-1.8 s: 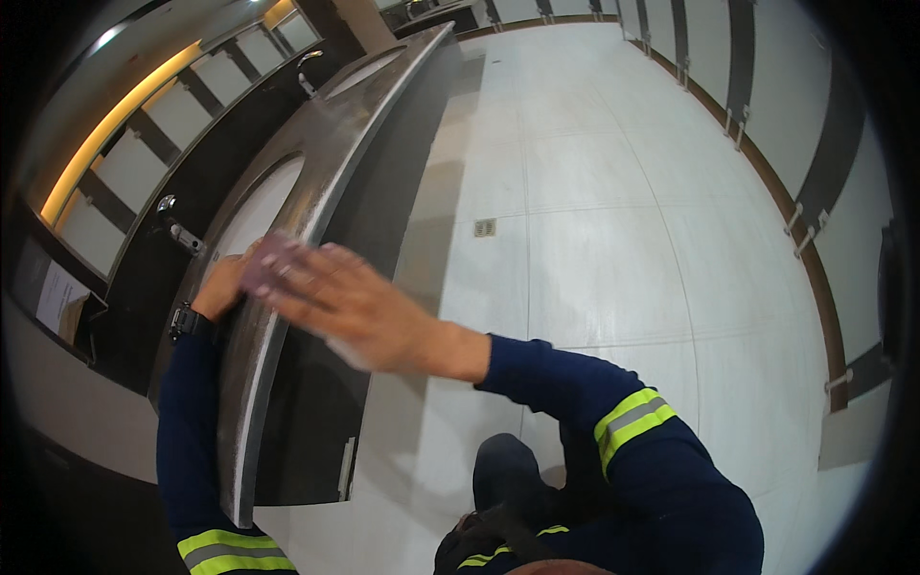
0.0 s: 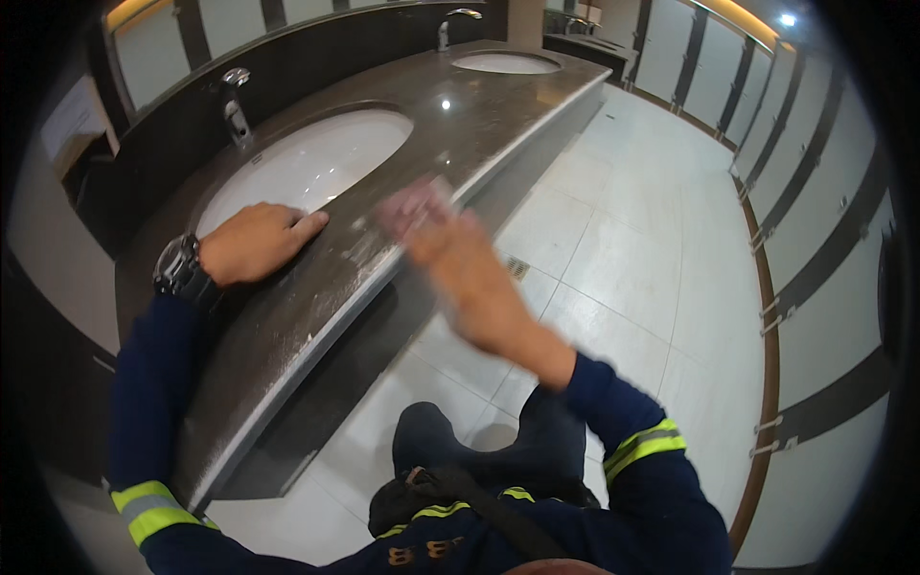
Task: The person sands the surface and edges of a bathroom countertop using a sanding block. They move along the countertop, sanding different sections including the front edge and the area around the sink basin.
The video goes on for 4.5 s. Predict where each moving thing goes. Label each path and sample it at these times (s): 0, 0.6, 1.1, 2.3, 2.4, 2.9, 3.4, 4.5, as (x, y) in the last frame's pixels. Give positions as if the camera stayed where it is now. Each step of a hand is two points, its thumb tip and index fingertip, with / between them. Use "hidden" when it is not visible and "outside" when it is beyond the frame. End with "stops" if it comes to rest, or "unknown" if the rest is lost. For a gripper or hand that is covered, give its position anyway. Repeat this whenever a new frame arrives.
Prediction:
folded maroon sandpaper: (414, 210) (521, 130) (539, 127) (378, 309) (437, 241) (507, 162) (516, 165) (541, 147)
right hand: (458, 258)/(423, 212) (536, 181)/(518, 126) (528, 174)/(538, 119) (303, 227)/(277, 185) (385, 160)/(367, 123) (478, 98)/(465, 77) (480, 92)/(484, 74) (487, 100)/(493, 81)

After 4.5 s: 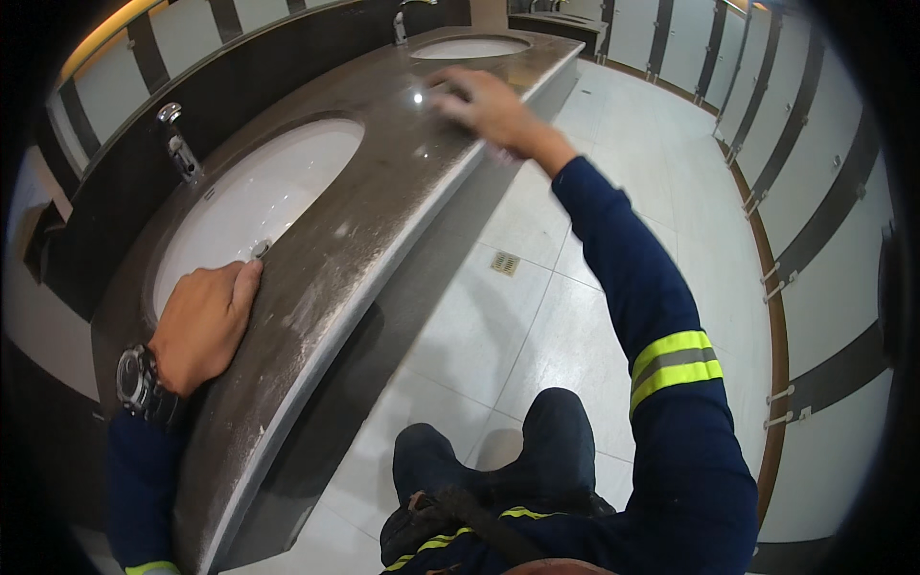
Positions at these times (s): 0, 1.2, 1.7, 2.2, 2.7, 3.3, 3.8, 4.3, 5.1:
folded maroon sandpaper: (497, 149) (460, 160) (435, 201) (501, 126) (335, 385) (477, 155) (341, 338) (381, 285) (387, 250)
left hand: (253, 264)/(242, 296) (257, 260)/(246, 291) (255, 266)/(244, 292) (251, 270)/(238, 302) (243, 297)/(243, 292) (258, 284)/(237, 304) (255, 273)/(252, 290) (265, 260)/(253, 285) (257, 259)/(244, 290)
right hand: (427, 107)/(434, 83) (394, 113)/(408, 86) (341, 150)/(357, 101) (447, 80)/(461, 60) (216, 389)/(179, 328) (404, 103)/(415, 79) (226, 286)/(213, 233) (260, 237)/(259, 180) (276, 202)/(286, 145)

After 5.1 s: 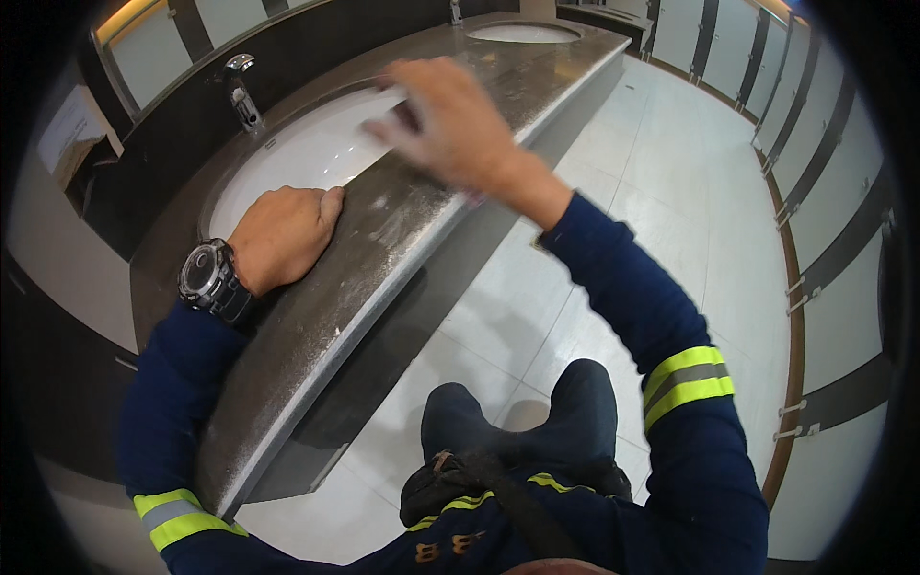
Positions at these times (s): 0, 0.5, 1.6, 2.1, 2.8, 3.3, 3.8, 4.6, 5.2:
folded maroon sandpaper: (467, 193) (366, 332) (493, 168) (481, 206) (576, 105) (529, 53) (516, 62) stops
left hand: (335, 192)/(313, 223) (295, 210)/(321, 212) (334, 194)/(308, 228) (326, 194)/(305, 229) (344, 189)/(319, 221) (347, 195)/(320, 221) (393, 330)/(359, 235) (472, 329)/(416, 248) (201, 572)/(183, 567)
right hand: (368, 137)/(381, 89) (254, 303)/(222, 251) (423, 94)/(441, 67) (404, 140)/(422, 111) (547, 58)/(563, 52) (499, 56)/(515, 48) (496, 68)/(503, 51) (500, 66)/(506, 53) (505, 58)/(504, 45)

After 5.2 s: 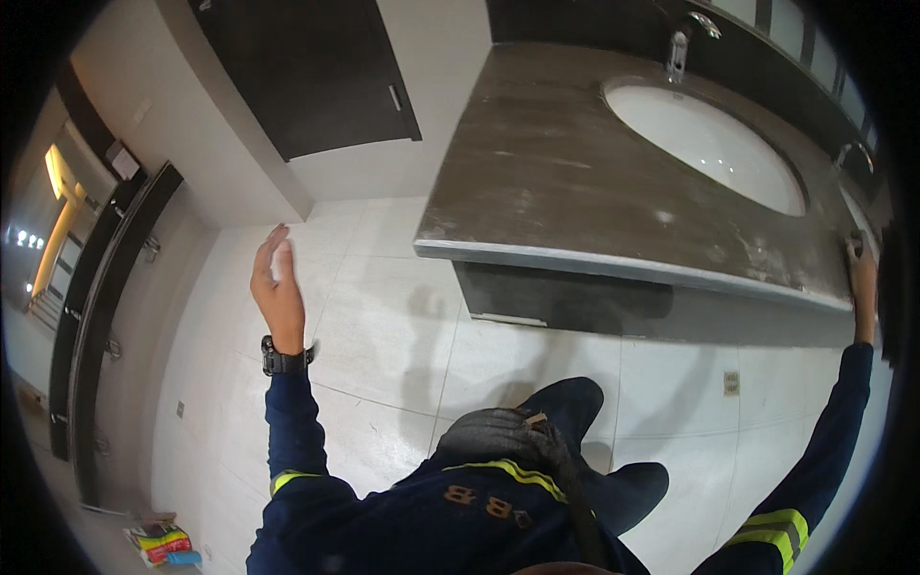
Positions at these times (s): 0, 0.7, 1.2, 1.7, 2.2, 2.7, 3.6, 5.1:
folded maroon sandpaper: (854, 247) (853, 287) (828, 352) hidden hidden (849, 316) (815, 182) (678, 372)
left hand: (295, 248)/(283, 228) (411, 215)/(467, 189) (611, 281)/(594, 164) (664, 291)/(684, 217) (661, 286)/(680, 209) (670, 287)/(696, 213) (484, 332)/(475, 322) (553, 174)/(565, 122)
right hand: (852, 238)/(858, 228) (861, 296)/(862, 285) (847, 391)/(846, 349) unknown

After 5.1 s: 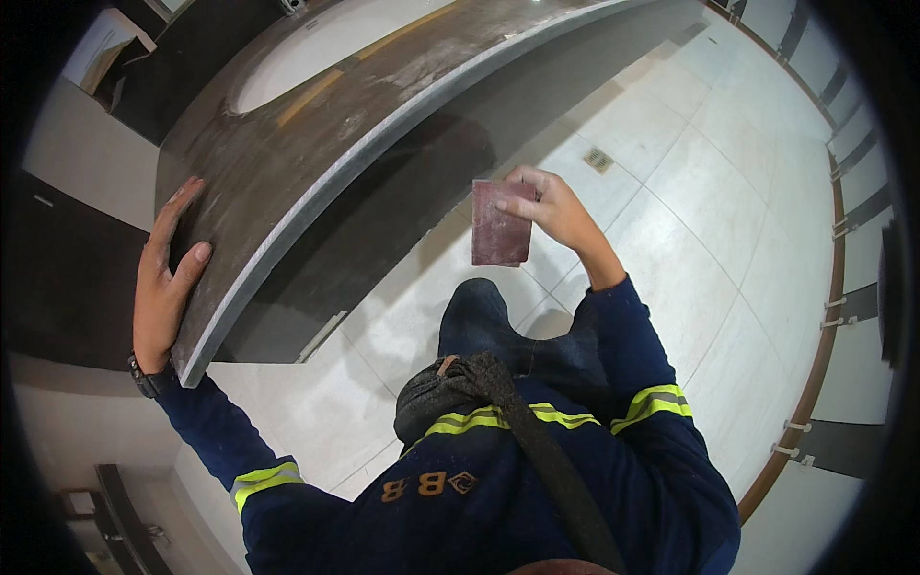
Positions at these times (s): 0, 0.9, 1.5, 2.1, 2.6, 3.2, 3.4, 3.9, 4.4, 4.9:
folded maroon sandpaper: (500, 223) (453, 211) (381, 277) (471, 188) (549, 179) (566, 99) (592, 72) (630, 116) (565, 59) (556, 38)
left hand: (207, 249)/(198, 190) (200, 252)/(197, 193) (196, 247)/(195, 193) (197, 240)/(194, 188) (194, 239)/(191, 190) (193, 226)/(185, 185) (189, 233)/(183, 192) (210, 243)/(201, 195) (316, 68)/(311, 60) (327, 89)/(313, 101)
right hand: (504, 203)/(504, 193) (458, 205)/(443, 200) (410, 244)/(392, 238) (498, 175)/(479, 169) (561, 161)/(565, 158) (589, 87)/(576, 98) (613, 58)/(602, 71) (626, 124)/(624, 111) (558, 92)/(555, 37) (571, 102)/(531, 30)

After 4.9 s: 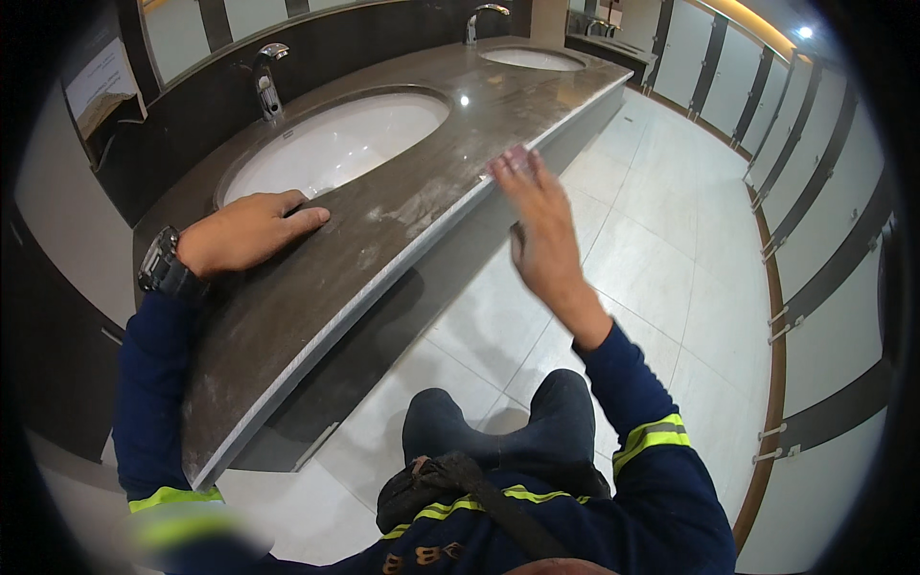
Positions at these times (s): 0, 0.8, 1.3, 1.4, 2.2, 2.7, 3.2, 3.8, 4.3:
folded maroon sandpaper: (512, 168) (512, 153) (528, 238) (524, 257) (501, 267) (514, 269) (579, 265) (580, 315) (510, 336)
left hand: (324, 210)/(299, 219) (327, 214)/(295, 218) (487, 221)/(490, 135) (502, 250)/(508, 179) (510, 268)/(516, 212) (462, 215)/(488, 189) (479, 273)/(532, 243) (514, 295)/(512, 182) (508, 288)/(476, 290)
right hand: (522, 222)/(494, 164) (509, 222)/(494, 148) (560, 231)/(562, 176) (554, 249)/(555, 194) (492, 321)/(514, 226) (557, 286)/(530, 259) (577, 303)/(595, 267) (542, 311)/(547, 252) (519, 344)/(481, 288)

